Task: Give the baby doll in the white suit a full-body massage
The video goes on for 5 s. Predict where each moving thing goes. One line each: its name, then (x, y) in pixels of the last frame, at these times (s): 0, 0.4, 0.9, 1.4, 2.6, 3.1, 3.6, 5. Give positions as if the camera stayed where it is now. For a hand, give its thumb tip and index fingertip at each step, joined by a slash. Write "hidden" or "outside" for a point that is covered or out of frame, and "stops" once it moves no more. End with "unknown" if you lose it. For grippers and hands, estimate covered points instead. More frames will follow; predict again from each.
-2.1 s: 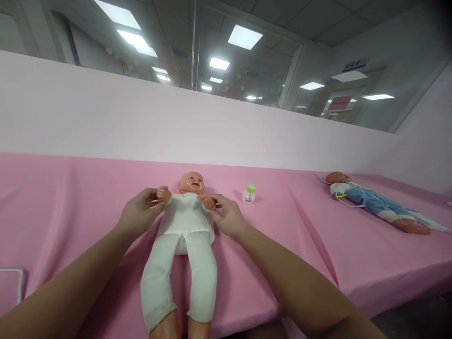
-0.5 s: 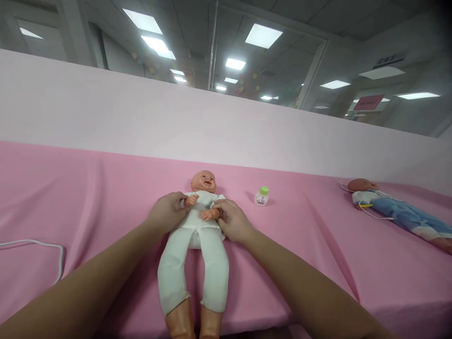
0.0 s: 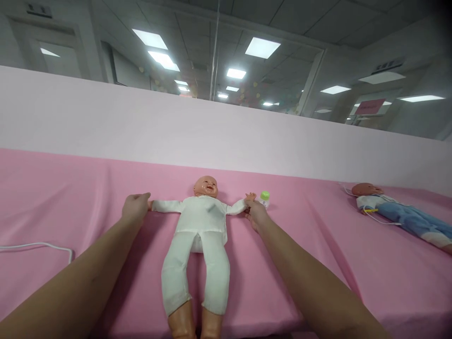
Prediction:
left hand: (152, 195)/(145, 194) (154, 200)/(149, 197) (155, 200)/(151, 199) (155, 201)/(153, 202) unknown

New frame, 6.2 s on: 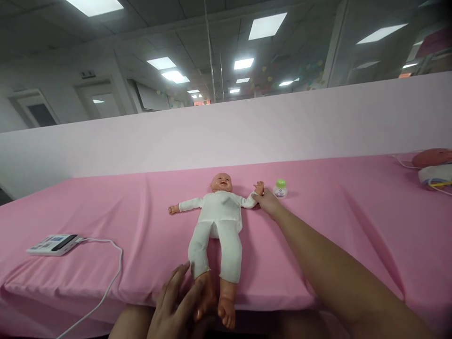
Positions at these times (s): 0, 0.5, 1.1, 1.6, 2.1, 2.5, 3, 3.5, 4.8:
left hand: (199, 316)/(206, 281) (157, 266)/(154, 261) (189, 220)/(185, 218) (192, 222)/(184, 218) unknown
right hand: (251, 195)/(256, 188) (253, 193)/(257, 183) (233, 207)/(222, 199) (239, 197)/(237, 189) (252, 190)/(255, 187) (232, 212)/(222, 207) (255, 190)/(257, 188) (237, 200)/(233, 189) (242, 197)/(241, 181)

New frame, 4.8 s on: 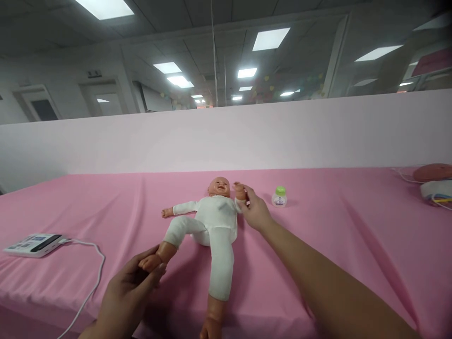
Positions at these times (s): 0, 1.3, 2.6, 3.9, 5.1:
left hand: (163, 263)/(159, 249) (172, 272)/(167, 257) unknown
right hand: (241, 203)/(241, 187) (247, 198)/(251, 189) (249, 198)/(252, 187) (242, 203)/(244, 190) (260, 202)/(269, 197)

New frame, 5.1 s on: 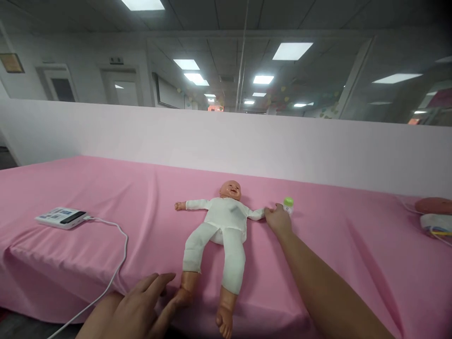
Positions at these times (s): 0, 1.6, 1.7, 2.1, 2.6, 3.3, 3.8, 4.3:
baby doll in white suit: (224, 224) (216, 218) (218, 219) (221, 219) (218, 223) (220, 223) (216, 226) (220, 225)
left hand: (173, 306)/(178, 287) (209, 192)/(208, 190) (219, 199)/(221, 196) (218, 202)/(220, 198) (195, 188)/(197, 192) (221, 205)/(220, 202) (196, 189)/(199, 194) (221, 212)/(223, 208)
right hand: (268, 207)/(276, 204) (230, 274)/(237, 243) (228, 243)/(237, 221) (231, 228)/(239, 212) (229, 316)/(226, 283) (227, 237)/(232, 218) (227, 318)/(224, 284) (225, 237)/(229, 218)

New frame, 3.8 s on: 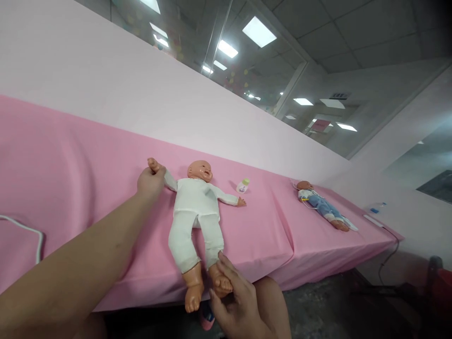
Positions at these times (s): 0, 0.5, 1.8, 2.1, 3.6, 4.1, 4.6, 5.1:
left hand: (162, 168)/(163, 173) (195, 195)/(195, 190) (196, 196)/(200, 187) (183, 178)/(181, 180) (162, 173)/(162, 177) (195, 196)/(197, 193) (168, 174)/(168, 180) (193, 191)/(192, 190)
right hand: (220, 287)/(222, 262) (207, 220)/(211, 201) (211, 221)/(214, 204) (226, 249)/(228, 229) (224, 288)/(225, 263) (209, 222)/(211, 204) (228, 262)/(230, 239) (226, 241)/(228, 221)

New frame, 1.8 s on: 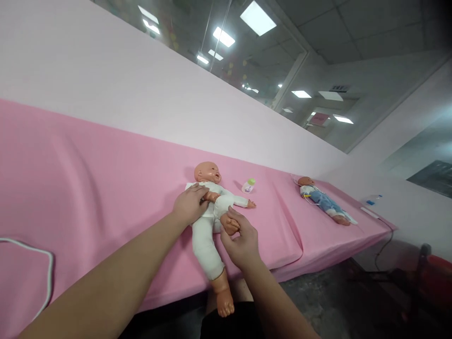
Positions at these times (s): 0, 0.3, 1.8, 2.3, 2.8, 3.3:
baby doll in white suit: (208, 210) (215, 213) (215, 221) (213, 215) stops
left hand: (206, 201)/(209, 191) (192, 183)/(189, 185) (169, 178)/(168, 182) (206, 202)/(207, 198) (177, 180)/(176, 186) (204, 197)/(202, 196)
right hand: (226, 229)/(228, 211) (244, 259)/(246, 239) (245, 298)/(245, 273) (225, 230)/(226, 211) (248, 271)/(248, 248) (244, 251)/(244, 229)

